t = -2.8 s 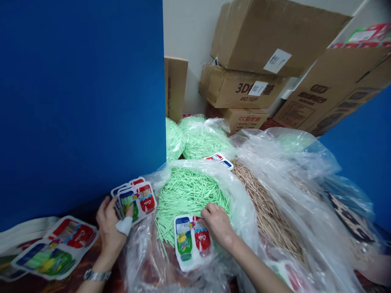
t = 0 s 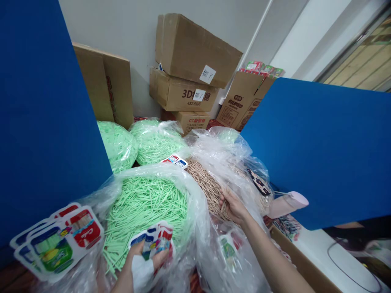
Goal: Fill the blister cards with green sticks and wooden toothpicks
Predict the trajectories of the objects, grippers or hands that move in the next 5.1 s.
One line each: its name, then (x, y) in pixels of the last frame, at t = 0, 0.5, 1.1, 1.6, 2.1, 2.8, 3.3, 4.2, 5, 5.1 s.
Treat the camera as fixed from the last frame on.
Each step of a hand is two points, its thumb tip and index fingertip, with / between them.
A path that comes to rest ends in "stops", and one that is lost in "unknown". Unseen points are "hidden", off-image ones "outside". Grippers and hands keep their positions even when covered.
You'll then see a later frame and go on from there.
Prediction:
green and red blister card: (156, 243) (167, 232) (167, 230) (162, 231) (156, 241) (162, 249) (169, 250) stops
bunch of wooden toothpicks: (224, 201) (199, 197) (197, 199) (173, 221) hidden hidden hidden hidden hidden hidden
left hand: (167, 251)/(162, 250) (171, 237)/(168, 240) (169, 233)/(163, 244) (165, 232)/(162, 240) (152, 237)/(149, 242) (152, 260)/(143, 271) (157, 269)/(152, 274) (156, 275)/(152, 279) (156, 273)/(151, 280) (157, 272)/(152, 277)
right hand: (223, 190)/(219, 194) (198, 193)/(193, 190) (192, 199)/(186, 202) (177, 216)/(176, 192) (162, 228)/(161, 228) (178, 197)/(175, 193) (168, 196)/(147, 195) (166, 196)/(162, 197) (163, 191)/(165, 194) (164, 188)/(166, 192)

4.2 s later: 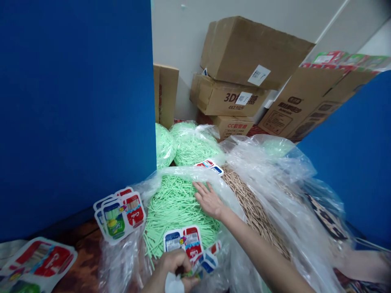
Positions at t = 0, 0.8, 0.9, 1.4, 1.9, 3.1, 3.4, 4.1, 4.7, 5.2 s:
green and red blister card: (205, 260) (205, 264) (205, 263) (201, 258) (199, 258) (186, 228) (185, 228) (185, 226) (184, 226) (125, 229)
bunch of green sticks: hidden hidden (204, 192) (212, 199) (210, 205) (216, 201) (201, 207) (183, 221) (174, 220) (123, 227)
left hand: (190, 277)/(186, 279) (191, 275)/(186, 280) (192, 275)/(187, 277) (190, 267)/(183, 272) (187, 267)/(183, 272) (185, 235)/(181, 246) (186, 233)/(182, 242) (181, 234)/(177, 238) (182, 228)/(181, 218) (130, 230)/(128, 223)
right hand: (201, 199)/(196, 200) (201, 195)/(202, 198) (202, 192)/(203, 196) (206, 189)/(206, 194) (206, 194)/(202, 194) (208, 203)/(199, 207) (198, 213)/(189, 211) (209, 203)/(204, 184) (196, 210)/(196, 211) (196, 234)/(195, 222)

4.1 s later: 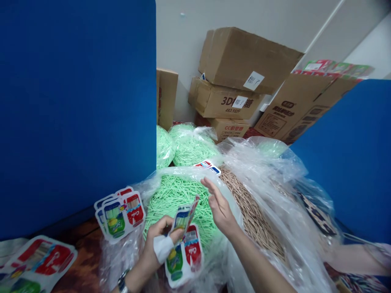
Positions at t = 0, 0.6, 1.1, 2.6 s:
green and red blister card: (185, 220) (184, 219) (129, 225) (129, 217)
green and red blister card: (184, 256) (184, 256) (184, 256) (187, 240)
bunch of green sticks: (182, 218) (173, 217) (122, 226) hidden
left hand: (180, 230)/(176, 234) (181, 225)/(179, 215) (130, 228)/(127, 222) (188, 250)/(183, 251)
right hand: (206, 199)/(202, 182) (194, 206)/(194, 208) (194, 232)/(193, 221) (199, 233)/(196, 238)

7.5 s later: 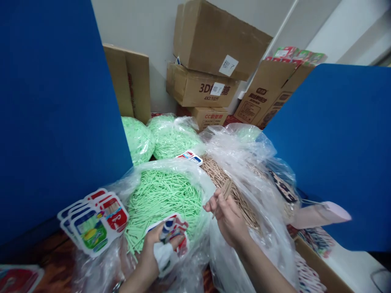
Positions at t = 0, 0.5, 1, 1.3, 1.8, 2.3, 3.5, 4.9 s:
green and red blister card: (173, 230) (176, 224) (176, 224) (176, 224) (174, 225) (162, 239) (182, 248) (178, 245)
bunch of wooden toothpicks: (225, 194) (206, 203) (204, 200) (202, 213) (183, 220) hidden hidden hidden
left hand: (179, 235)/(177, 237) (179, 225)/(177, 235) (176, 226)/(175, 234) (177, 226)/(174, 236) (176, 227)/(172, 236) (164, 243)/(156, 248) (170, 261)/(162, 265) (167, 258)/(159, 266)
right hand: (220, 195)/(214, 196) (198, 207)/(190, 211) (196, 203)/(187, 203) (193, 214)/(183, 208) (188, 219)/(189, 194) (171, 240)/(172, 236) (166, 198)/(172, 190) (178, 178)/(176, 181)

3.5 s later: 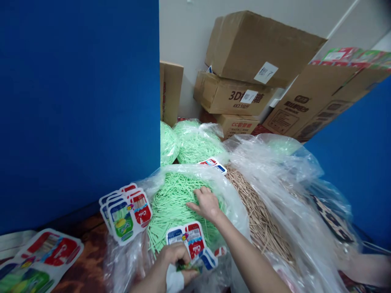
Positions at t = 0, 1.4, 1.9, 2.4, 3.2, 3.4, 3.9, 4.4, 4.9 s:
green and red blister card: (205, 260) (204, 255) (202, 254) (201, 250) (194, 231) (194, 230) (185, 235) (191, 227) (182, 228)
bunch of green sticks: hidden (207, 196) (208, 190) (216, 190) (231, 203) (218, 213) (197, 219) (182, 224) (173, 222)
left hand: (193, 270)/(184, 271) (192, 266)/(183, 271) (191, 264)/(183, 270) (189, 261)/(182, 265) (191, 239)/(186, 248) (190, 236)/(187, 246) (187, 236)/(183, 242) (188, 237)/(188, 223) (182, 227)/(183, 223)
right hand: (190, 202)/(195, 195) (205, 185)/(201, 187) (206, 187)/(207, 192) (217, 183)/(213, 185) (225, 205)/(213, 206) (213, 212)/(202, 211) (195, 231)/(184, 211) (199, 208)/(197, 210) (191, 211)/(190, 215)

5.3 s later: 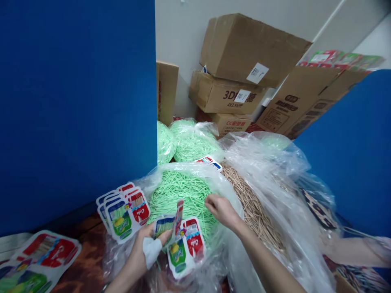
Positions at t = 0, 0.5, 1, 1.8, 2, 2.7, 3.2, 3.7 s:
green and red blister card: (169, 224) (176, 225) (180, 229) (178, 236) (175, 235) (131, 214) stops
left hand: (173, 230)/(172, 230) (177, 232)/(175, 236) (179, 237)/(175, 245) (181, 242)/(178, 248) (180, 240)/(177, 247) (129, 218)/(125, 215) (129, 219)/(115, 206) (180, 254)/(177, 227)
right hand: (208, 202)/(207, 205) (201, 207)/(198, 207) (198, 215)/(201, 206) (185, 232)/(180, 228) (186, 234)/(179, 229) (190, 222)/(186, 216) (195, 222)/(197, 224) (201, 219)/(200, 223)

